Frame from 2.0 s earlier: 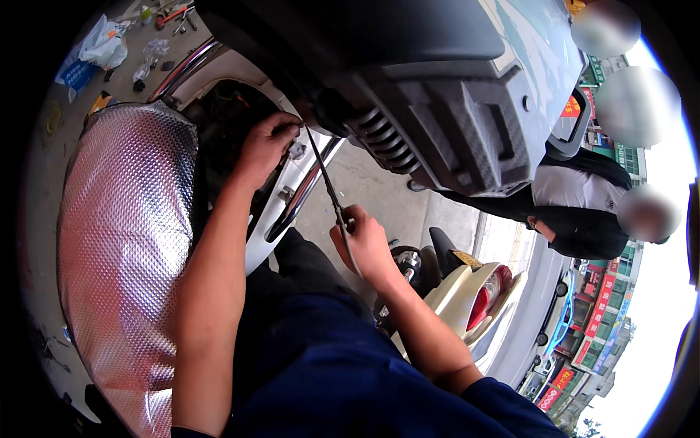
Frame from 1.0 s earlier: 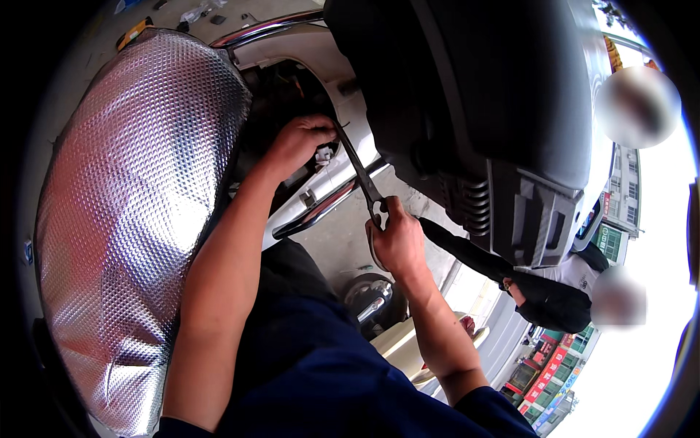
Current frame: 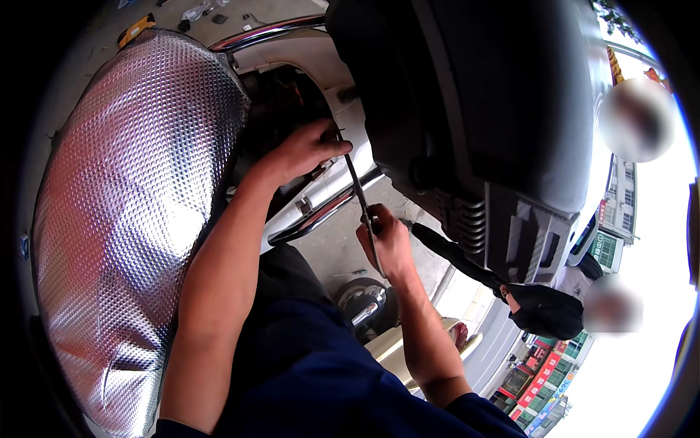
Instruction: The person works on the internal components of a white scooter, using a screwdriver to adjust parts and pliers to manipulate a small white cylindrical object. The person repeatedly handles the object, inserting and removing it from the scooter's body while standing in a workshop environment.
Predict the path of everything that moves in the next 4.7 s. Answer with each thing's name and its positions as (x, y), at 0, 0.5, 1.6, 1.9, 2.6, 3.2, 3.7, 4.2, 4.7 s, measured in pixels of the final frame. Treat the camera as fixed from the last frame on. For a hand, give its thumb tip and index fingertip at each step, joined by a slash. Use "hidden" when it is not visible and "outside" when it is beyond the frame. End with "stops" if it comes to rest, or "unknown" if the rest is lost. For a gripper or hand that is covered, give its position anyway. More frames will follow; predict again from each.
long metal scissors: (361, 199) (358, 195) (576, 172) (586, 158) (599, 185) stops
white plastic bulb socket with wires: (326, 163) (327, 157) hidden hidden hidden hidden hidden (314, 155) (311, 157)
left hand: (351, 146)/(347, 132) (344, 137)/(338, 140) (317, 133)/(318, 127) (318, 135)/(319, 128) (308, 142)/(316, 136) (316, 147)/(322, 144) (319, 143)/(322, 139) (321, 137)/(327, 133) (319, 141)/(323, 138)
right hand: (365, 228)/(369, 220) (357, 221)/(362, 217) (563, 205)/(588, 183) (583, 198)/(600, 168) (331, 155)/(332, 142) (331, 149)/(339, 143) (335, 144)/(330, 150) (336, 143)/(342, 142) (335, 148)/(334, 154)

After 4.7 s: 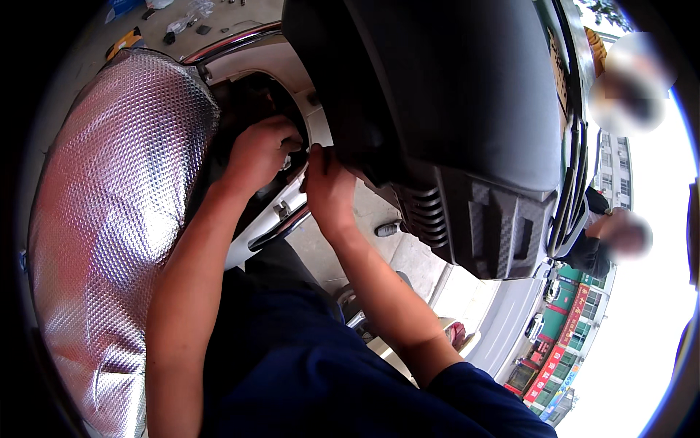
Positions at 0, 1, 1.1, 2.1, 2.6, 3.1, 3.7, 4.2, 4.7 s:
white plastic bulb socket with wires: (285, 162) (276, 158) (276, 158) (267, 153) (263, 151) (270, 154) (276, 159) stops
left hand: (292, 145)/(296, 142) (268, 150)/(263, 136) (267, 152)/(262, 139) (273, 164)/(266, 162) (271, 153)/(280, 160) (268, 167)/(260, 153) (282, 172)/(276, 157) (283, 170)/(275, 158) (273, 150)/(275, 156)
right hand: (309, 151)/(309, 157) (289, 137)/(287, 145) (289, 139)/(287, 146) (278, 144)/(277, 156) (282, 140)/(274, 149) (288, 138)/(282, 147) (289, 143)/(291, 147) stops

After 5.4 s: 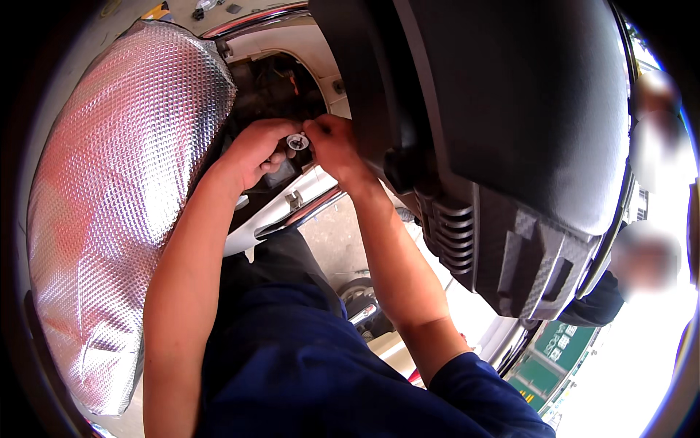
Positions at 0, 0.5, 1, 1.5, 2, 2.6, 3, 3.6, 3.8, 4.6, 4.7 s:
white plastic bulb socket with wires: (297, 141) (288, 134) (288, 130) (290, 126) (291, 124) (290, 123) (296, 123) (301, 125) stops
left hand: (296, 126)/(304, 134) (285, 115)/(283, 130) (285, 123)/(277, 134) (290, 132)/(274, 126) (287, 129)/(280, 126) (285, 124)/(283, 122) (289, 125)/(289, 123) (295, 130)/(291, 127) (291, 127)/(288, 127) (299, 129)/(294, 126) (294, 126)/(289, 112)
right hand: (308, 125)/(307, 131) (301, 126)/(297, 121) (301, 127)/(297, 120) (303, 127)/(302, 119) (305, 129)/(302, 121) (301, 132)/(302, 122) (302, 134)/(305, 126) (305, 136)/(309, 132) (307, 136)/(312, 130) stops

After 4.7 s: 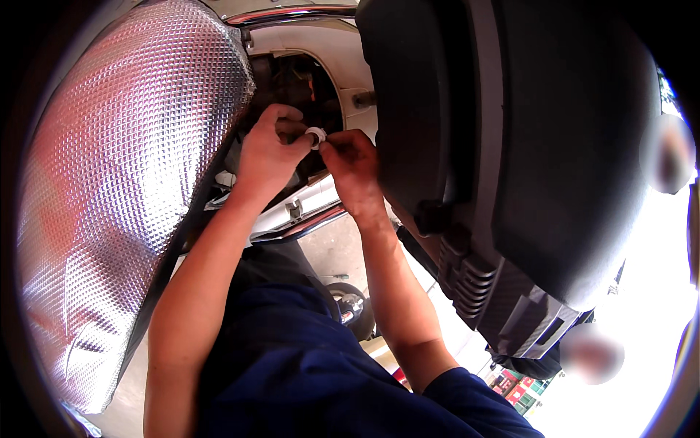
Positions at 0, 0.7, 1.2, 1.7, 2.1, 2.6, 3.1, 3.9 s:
left hand: (307, 134)/(303, 118) (319, 157)/(322, 133) (324, 157)/(323, 134) (336, 155)/(331, 135) (320, 172)/(311, 144) unknown
right hand: (323, 147)/(327, 141) (320, 154)/(329, 133) (327, 154)/(332, 150) (353, 164)/(351, 143) (330, 143)/(330, 142) (326, 146)/(329, 133) (320, 156)/(326, 140) (315, 158)/(319, 135)

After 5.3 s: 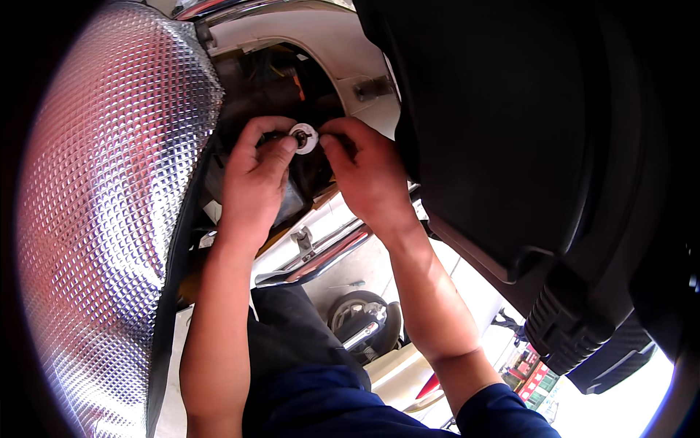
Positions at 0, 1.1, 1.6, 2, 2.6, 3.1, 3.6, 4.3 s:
left hand: (293, 136)/(298, 128) (297, 139)/(294, 132) (302, 147)/(296, 137) (294, 150)/(286, 143) (298, 146)/(294, 145) (297, 150)/(293, 155) (299, 154)/(298, 153) (306, 142)/(307, 125)
right hand: (327, 140)/(325, 133) (325, 149)/(327, 142) (324, 154)/(325, 145) (318, 165)/(319, 139) (313, 171)/(317, 143) (317, 168)/(315, 140) (316, 162)/(317, 137) (314, 164)/(318, 135)

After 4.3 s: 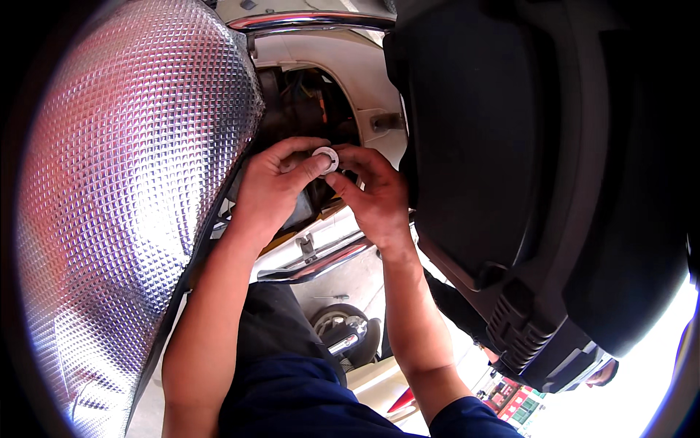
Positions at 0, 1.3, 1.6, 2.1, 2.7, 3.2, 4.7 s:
white plastic bulb socket with wires: (326, 160) (350, 172) (346, 179) (348, 179) stops
left hand: (325, 160)/(327, 145) (334, 157)/(342, 162) (338, 163)/(348, 157) (340, 165)/(349, 160) (342, 170)/(352, 162) (343, 169)/(352, 163) (345, 165)/(353, 159)
right hand: (328, 179)/(335, 154) (321, 212)/(333, 187) (371, 212)/(371, 195) (360, 216)/(370, 203) (356, 218)/(369, 200) (371, 207)/(365, 200) (362, 208)/(372, 194)

